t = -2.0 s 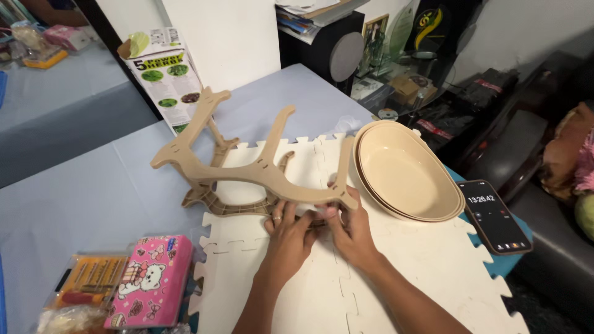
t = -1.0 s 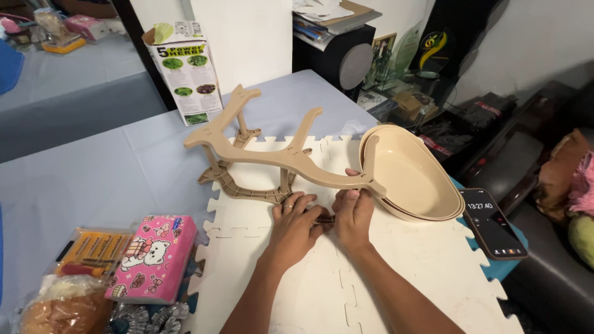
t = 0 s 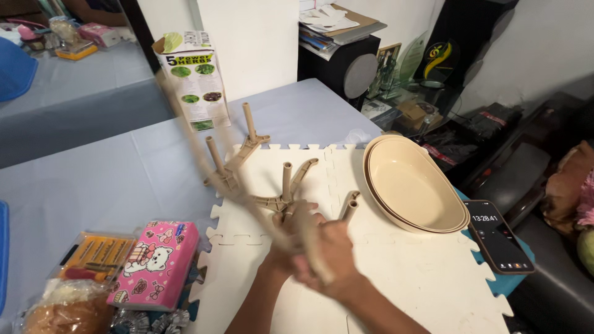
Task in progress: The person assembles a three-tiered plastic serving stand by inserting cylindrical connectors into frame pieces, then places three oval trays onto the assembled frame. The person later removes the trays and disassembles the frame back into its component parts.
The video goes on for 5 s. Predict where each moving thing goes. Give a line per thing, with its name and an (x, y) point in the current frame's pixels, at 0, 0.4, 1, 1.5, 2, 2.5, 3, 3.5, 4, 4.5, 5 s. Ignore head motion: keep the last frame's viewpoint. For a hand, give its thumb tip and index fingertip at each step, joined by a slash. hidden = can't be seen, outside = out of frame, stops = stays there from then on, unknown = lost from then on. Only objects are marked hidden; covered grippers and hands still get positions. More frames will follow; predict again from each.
tan plastic branched side frame: (237, 190) (202, 224) (195, 232) stops
tan cylindrical connector tube: (349, 212) (349, 212) (344, 217) (341, 220) (338, 215) (338, 216) (336, 216) (328, 222) stops
left hand: (334, 248)/(332, 227) (339, 240)/(324, 225) (342, 243)/(318, 231) (332, 232)/(331, 224) (342, 226)/(338, 220) (339, 229)/(336, 216) (335, 230)/(332, 218) (326, 230)/(332, 224) stops
right hand: (303, 261)/(300, 243) (254, 275)/(242, 253) (340, 231)/(329, 224) (345, 217)/(334, 210) (337, 214)/(333, 204) (337, 213)/(334, 204) (338, 218)/(330, 207) (331, 221)/(333, 213) (332, 220)/(330, 213) (331, 225)/(328, 215) (330, 225)/(328, 218)

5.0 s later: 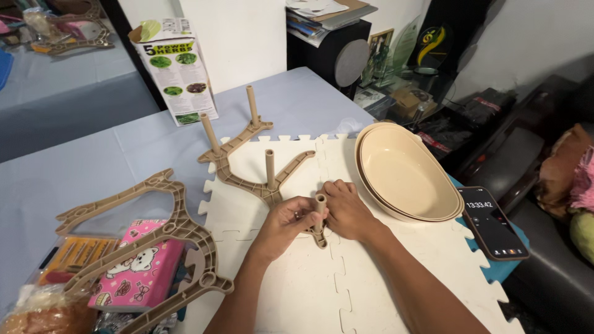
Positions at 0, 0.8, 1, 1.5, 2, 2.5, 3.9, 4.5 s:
tan cylindrical connector tube: (319, 210) (321, 212) (319, 210) (318, 209) (316, 208) (316, 207) (308, 199) (332, 156)
left hand: (317, 216)/(322, 212) (320, 218)/(326, 214) (316, 215)/(321, 210) (314, 214)/(319, 211) (313, 213)/(319, 208) (314, 212)/(320, 208) (304, 200)/(312, 193) (289, 187)/(270, 172)
right hand: (321, 214)/(318, 207) (322, 218)/(319, 208) (321, 216)/(317, 207) (320, 214)/(316, 207) (318, 213)/(318, 209) (318, 212)/(317, 208) (318, 205)/(316, 204) (330, 175)/(318, 186)

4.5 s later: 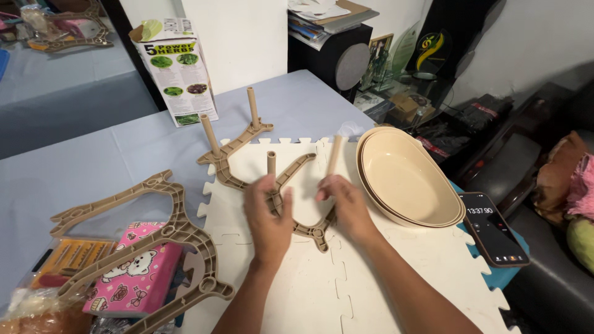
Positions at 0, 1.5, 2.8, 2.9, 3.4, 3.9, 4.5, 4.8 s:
tan plastic branched side frame: (274, 197) (289, 214) (294, 213) (293, 213) (294, 211) (294, 213) (288, 234) (274, 251)
tan cylindrical connector tube: (333, 160) (403, 182) stops
tan cylindrical connector tube: (271, 167) (294, 195) (292, 190) (300, 192) (295, 190) (365, 158) (405, 192) (405, 192)
left hand: (290, 191)/(271, 175) (300, 204)/(299, 194) (291, 193)/(299, 189) (300, 196)/(303, 191) (298, 195)/(301, 188) (293, 190)/(291, 178) (304, 207)/(287, 227) (302, 222)/(278, 238)
right hand: (331, 179)/(319, 189) (305, 224)/(306, 208) (306, 221)/(308, 207) (305, 221)/(309, 206) (305, 213)/(306, 201) (346, 171)/(330, 177) (324, 194)/(318, 199) (312, 204)/(311, 199)

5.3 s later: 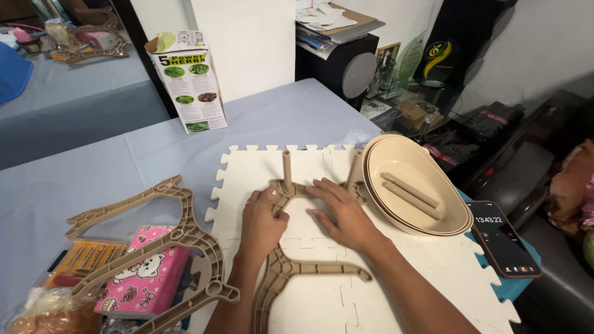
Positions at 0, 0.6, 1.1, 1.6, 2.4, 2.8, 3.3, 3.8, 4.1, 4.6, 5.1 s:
tan plastic branched side frame: (281, 267) (301, 295) (301, 293) (301, 294) (300, 292) (303, 294) (298, 321) (293, 329) (288, 331) stops
tan cylindrical connector tube: (287, 170) (289, 186) (290, 181) (278, 180) (351, 175) (386, 183) (391, 189) stops
tan cylindrical connector tube: (355, 170) (355, 170) (355, 170) (355, 170) (355, 170) (355, 170) (341, 188) (329, 190) (326, 191) stops
left hand: (284, 212)/(273, 184) (290, 198)/(288, 187) (291, 193)/(294, 193) (279, 181)/(291, 183) (302, 196)/(303, 183) (311, 207)/(309, 195) (320, 229)/(290, 220) (318, 212)/(305, 194) (323, 210)/(319, 206) (317, 210)/(316, 200) (316, 209)/(315, 202)
right hand: (314, 215)/(309, 189) (312, 216)/(309, 199) (312, 209)/(308, 200) (312, 209)/(309, 200) (328, 197)/(324, 193) (354, 185)/(334, 205) (338, 207)/(348, 175) (324, 224)/(326, 178) (323, 229)/(323, 185) (321, 227)/(321, 188) (321, 228)/(319, 196)

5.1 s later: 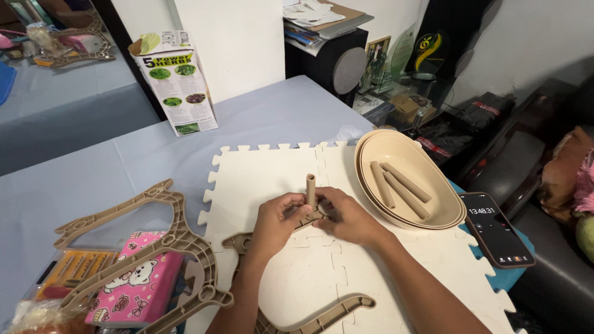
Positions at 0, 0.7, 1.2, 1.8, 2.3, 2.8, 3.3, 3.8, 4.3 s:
tan plastic branched side frame: (283, 331) (283, 331) (285, 332) (284, 333) (285, 333) (285, 333) outside (289, 318) (318, 91)
tan cylindrical connector tube: (311, 190) (311, 194) (309, 190) (301, 186) (330, 170) (421, 193) stops
left hand: (309, 208)/(308, 201) (310, 209)/(309, 202) (309, 209)/(308, 202) (304, 201)/(303, 198) (309, 202)/(305, 187) (309, 201)/(304, 189) (282, 185)/(283, 178) (206, 189)/(210, 182) (323, 208)/(305, 173)
right hand: (315, 227)/(312, 195) (315, 228)/(312, 196) (315, 229)/(310, 196) (315, 228)/(308, 198) (321, 194)/(314, 195) (349, 169)/(325, 192) (306, 225)/(303, 199) (317, 206)/(317, 196) (328, 184)/(325, 181)

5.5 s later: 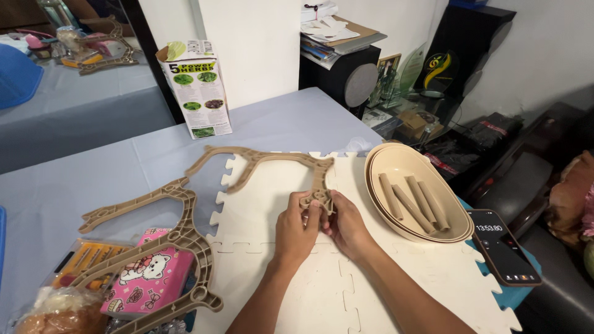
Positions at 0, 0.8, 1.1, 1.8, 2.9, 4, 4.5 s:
tan plastic branched side frame: (181, 236) (181, 236) (181, 236) (191, 225) (331, 209) (337, 224) (343, 212)
tan plastic branched side frame: (260, 157) (238, 142) stops
left hand: (316, 203)/(310, 195) (310, 205)/(302, 196) (306, 202)/(306, 205) (306, 204)/(303, 210) (312, 205)/(320, 204) (289, 207)/(290, 224) (291, 215)/(284, 212)
right hand: (332, 191)/(321, 201) (321, 180)/(319, 170) (303, 185)/(307, 161) (239, 281)/(202, 263) (351, 228)/(351, 198) (349, 225)/(356, 203) (345, 223)/(355, 199)

